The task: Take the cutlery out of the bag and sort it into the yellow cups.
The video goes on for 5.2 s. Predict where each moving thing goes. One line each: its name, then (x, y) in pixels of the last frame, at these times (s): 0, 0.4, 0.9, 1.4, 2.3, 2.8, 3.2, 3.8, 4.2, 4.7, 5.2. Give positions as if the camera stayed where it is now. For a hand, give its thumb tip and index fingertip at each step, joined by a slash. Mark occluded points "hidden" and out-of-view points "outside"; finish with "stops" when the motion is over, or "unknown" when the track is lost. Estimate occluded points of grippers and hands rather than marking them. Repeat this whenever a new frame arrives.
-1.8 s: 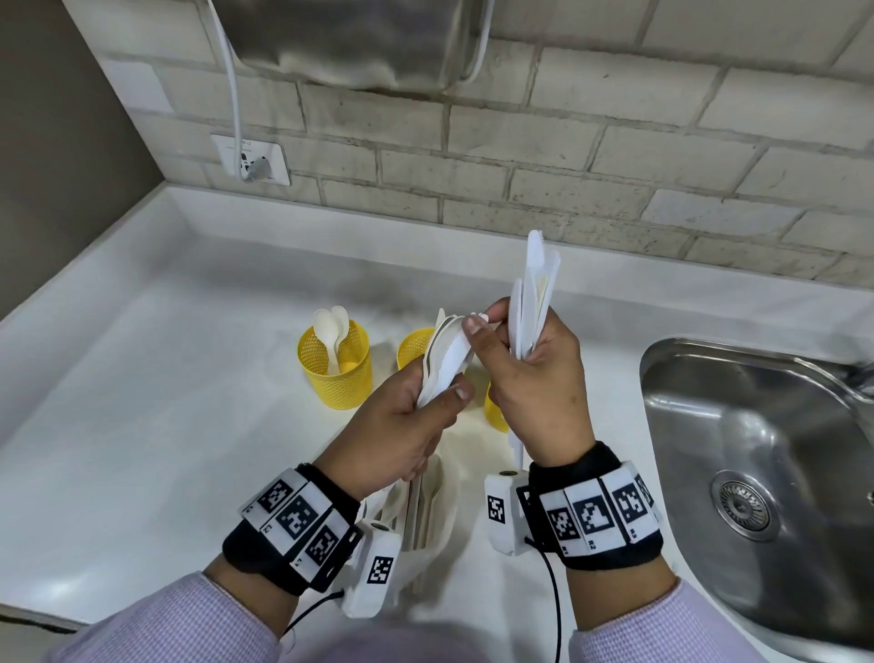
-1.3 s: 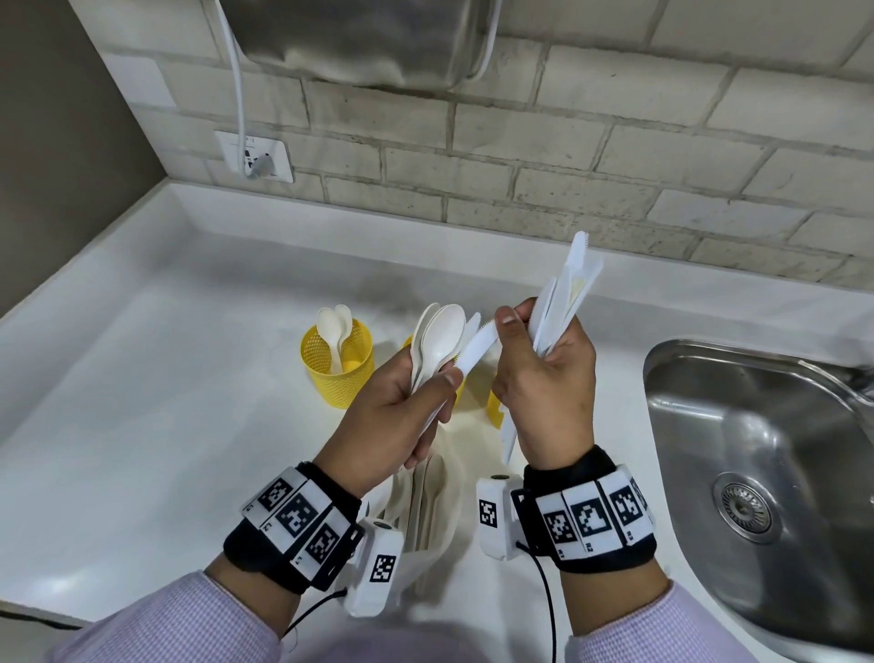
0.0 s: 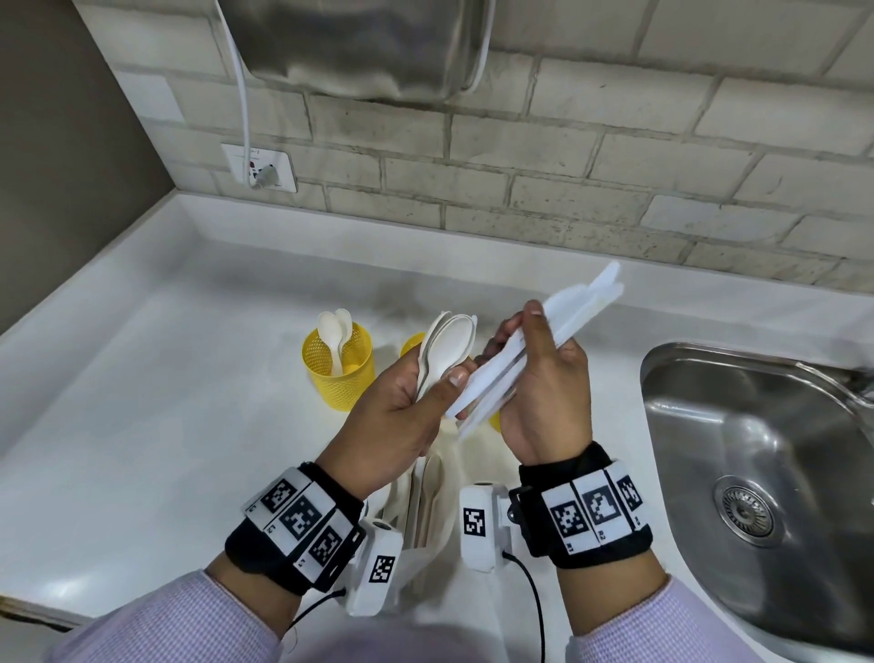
bunch of white plastic knives: (544, 335) (621, 318) (549, 311) (531, 314) (470, 288) (440, 321) hidden hidden hidden (444, 342) (444, 342)
bunch of white plastic spoons: (441, 355) (424, 358) (431, 350) (435, 344) (389, 331) (398, 333) (402, 331) (410, 338) (417, 343) (380, 336) (330, 309)
left hand: (460, 365)/(470, 367) (445, 357)/(461, 377) (445, 359)/(455, 366) (448, 357)/(443, 368) (404, 337)/(409, 346) (409, 342)/(412, 351) (408, 352)/(408, 346) (429, 348)/(436, 331) (433, 357)/(438, 339) (399, 342)/(390, 340) (346, 312)/(335, 307)
right hand: (529, 308)/(509, 333) (579, 271)/(571, 317) (490, 302)/(495, 332) (474, 325)/(481, 334) (438, 281)/(441, 327) (414, 309)/(426, 295) (417, 317)/(413, 299) (416, 319)/(417, 296) (421, 318)/(410, 311) (410, 325)/(412, 293) (426, 384)/(422, 377)

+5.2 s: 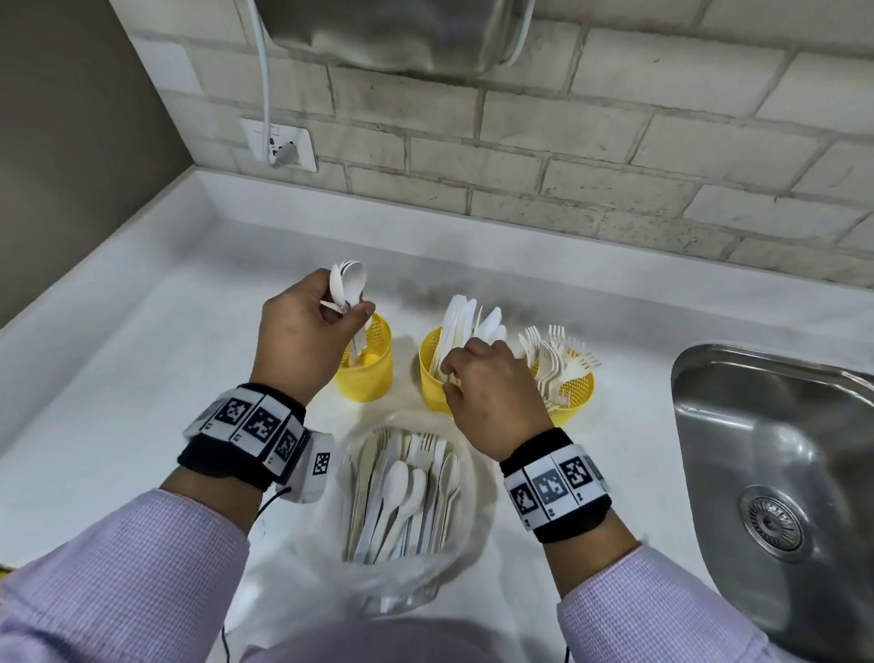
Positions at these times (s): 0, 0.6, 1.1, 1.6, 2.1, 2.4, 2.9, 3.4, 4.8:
bunch of white plastic spoons: (350, 298) (363, 329) stops
yellow mesh cup with spoons: (365, 365) (365, 365) (377, 366) (386, 371) (387, 374) (371, 369) stops
yellow mesh cup with knives: (437, 375) (437, 375) (436, 375) (434, 373) (439, 370) (451, 395) stops
left hand: (367, 303)/(355, 298) (376, 319)/(358, 295) (373, 368)/(377, 358) (384, 373)/(389, 367) (388, 375)/(388, 359) (405, 451)/(398, 427) (384, 546)/(361, 541) (395, 523)/(334, 535) (393, 501)/(366, 500)
right hand: (447, 381)/(443, 373) (448, 387)/(444, 386) (449, 388)/(443, 385) (440, 390)/(435, 386) (435, 389)/(439, 380) (414, 429)/(421, 426) (417, 523)/(437, 536) (423, 514)/(465, 544) (426, 501)/(440, 509)

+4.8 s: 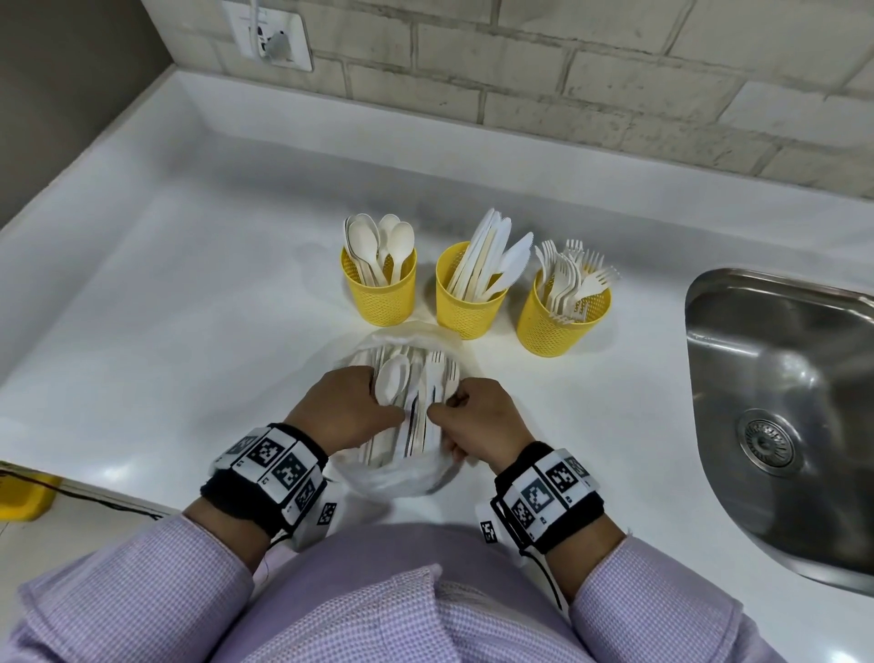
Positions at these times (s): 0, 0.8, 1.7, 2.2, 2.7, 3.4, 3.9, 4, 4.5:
bunch of mixed plastic cutlery: (408, 399) (409, 387) (421, 380) (420, 376) (412, 367) (415, 379) (416, 381) (414, 375) (411, 348)
left hand: (405, 412)/(379, 411) (407, 412)/(403, 404) (423, 422)/(430, 384) (423, 428)/(436, 393) (425, 423)/(421, 366) (413, 425)/(416, 396) (417, 421)/(420, 392) (426, 408)/(424, 384) (439, 359)/(429, 316)
right hand: (438, 413)/(451, 420) (410, 403)/(435, 424) (416, 407)/(408, 390) (413, 389)/(401, 382) (412, 375)/(408, 393) (444, 313)/(442, 317) (453, 324)/(436, 326) (439, 319)/(428, 312) (394, 319)/(405, 279)

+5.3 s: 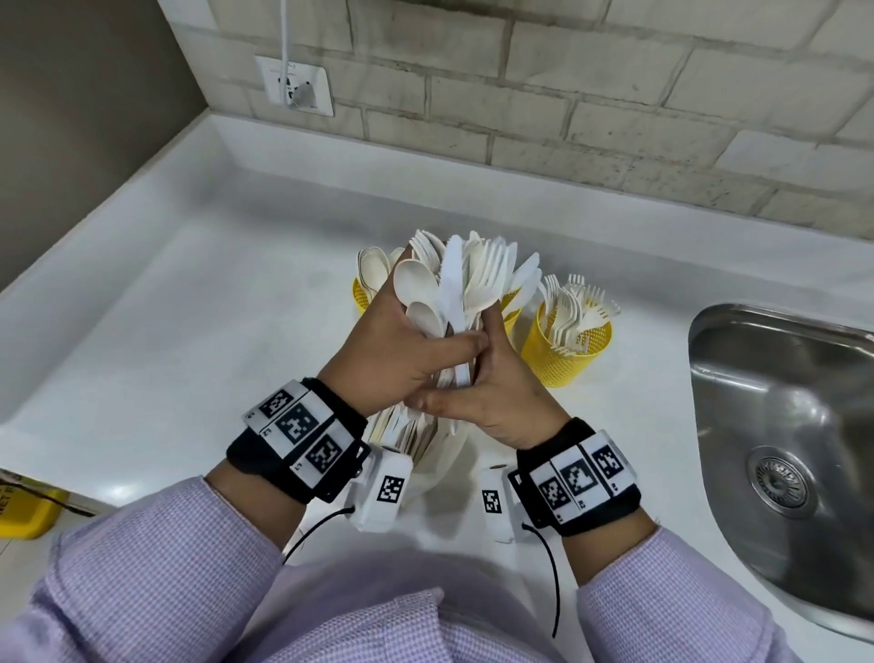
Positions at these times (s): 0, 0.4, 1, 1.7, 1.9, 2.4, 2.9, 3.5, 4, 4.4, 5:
bunch of mixed plastic cutlery: (448, 312) (463, 308) (480, 349) (609, 242) (520, 270) (489, 302) (476, 298) (474, 295) (441, 278) (451, 296) (456, 292)
left hand: (468, 339)/(464, 288) (484, 342)/(472, 297) (534, 268)/(515, 262) (443, 259)/(501, 299) (453, 266)/(501, 277) (519, 381)/(494, 270) (505, 331)/(498, 299) (505, 335)/(497, 327) (477, 314)/(482, 311) (476, 337)/(481, 329) (480, 331)/(481, 325)
right hand: (416, 400)/(448, 288) (444, 380)/(432, 382) (438, 352)/(442, 331) (484, 251)/(500, 235) (436, 297)/(450, 277) (445, 356)/(448, 331) (425, 342)/(432, 319) (437, 372)/(449, 380) (419, 378)/(421, 342) (498, 321)/(498, 299) (503, 284)/(505, 283)

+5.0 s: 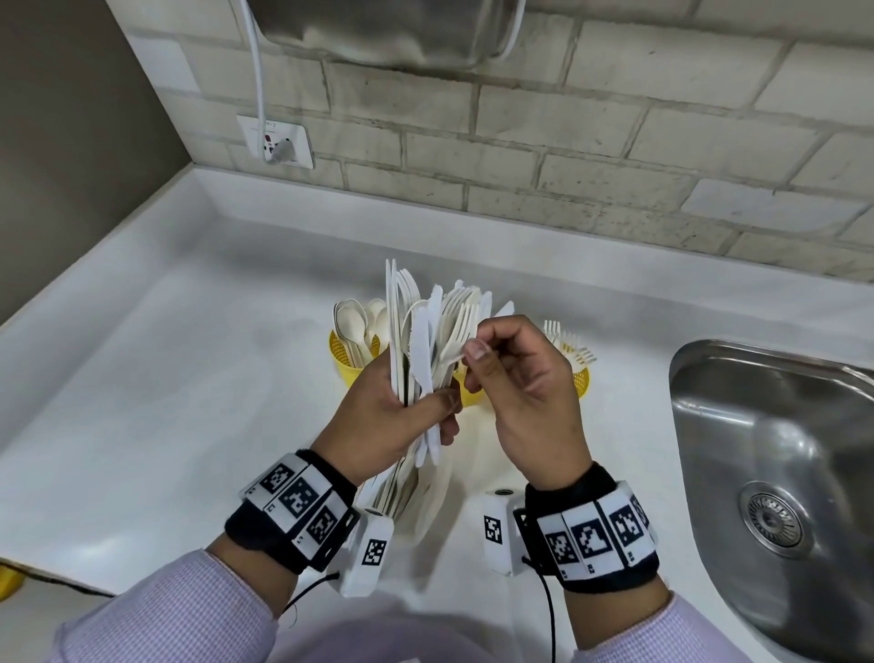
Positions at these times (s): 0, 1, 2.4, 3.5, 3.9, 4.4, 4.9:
bunch of mixed plastic cutlery: (427, 350) (426, 355) (400, 359) (323, 362) (323, 348) (338, 361) (336, 361)
few white plastic forks: (460, 332) (507, 331) (529, 328) (501, 293) (583, 312) (552, 328) (527, 326)
left hand: (453, 390)/(454, 382) (459, 393)/(453, 378) (430, 386)/(423, 385) (349, 399)/(338, 388) (341, 385)/(335, 374) (361, 398)/(347, 391) (359, 396)/(350, 388)
right hand: (471, 345)/(474, 344) (534, 315)/(533, 304) (515, 304)/(504, 302) (523, 259)/(527, 263) (589, 272)/(597, 258) (587, 293)/(563, 290) (540, 347)/(515, 310)

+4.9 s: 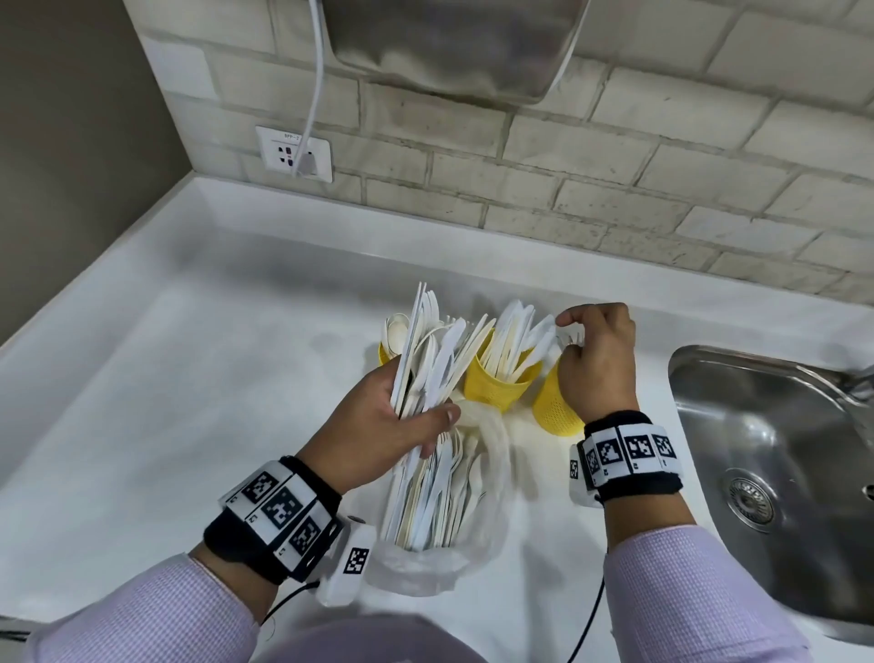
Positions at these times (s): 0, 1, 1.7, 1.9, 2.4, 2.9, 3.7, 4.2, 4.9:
bunch of mixed plastic cutlery: (427, 375) (420, 377) (422, 375) (424, 374) (425, 381) (426, 380) (425, 369) (433, 363) (424, 352)
few white plastic forks: (574, 336) (608, 363) stops
white and cream plastic knives: (462, 361) (462, 357) (553, 312) (599, 289) (506, 319) (520, 314) (522, 310) (617, 308) (522, 295)
left hand: (451, 408)/(447, 400) (448, 409)/(449, 407) (448, 406)/(453, 406) (449, 403)/(455, 405) (460, 407)/(458, 409) (460, 412)/(454, 408) (460, 399)/(453, 381) (454, 384)/(456, 380) (441, 372)/(421, 365)
right hand: (586, 356)/(561, 322) (486, 330)/(493, 320) (587, 275)/(574, 274) (607, 269)/(584, 273) (451, 333)/(460, 317) (467, 327)/(474, 326) (487, 313)/(475, 324) (641, 273)/(604, 285) (476, 314)/(476, 320)

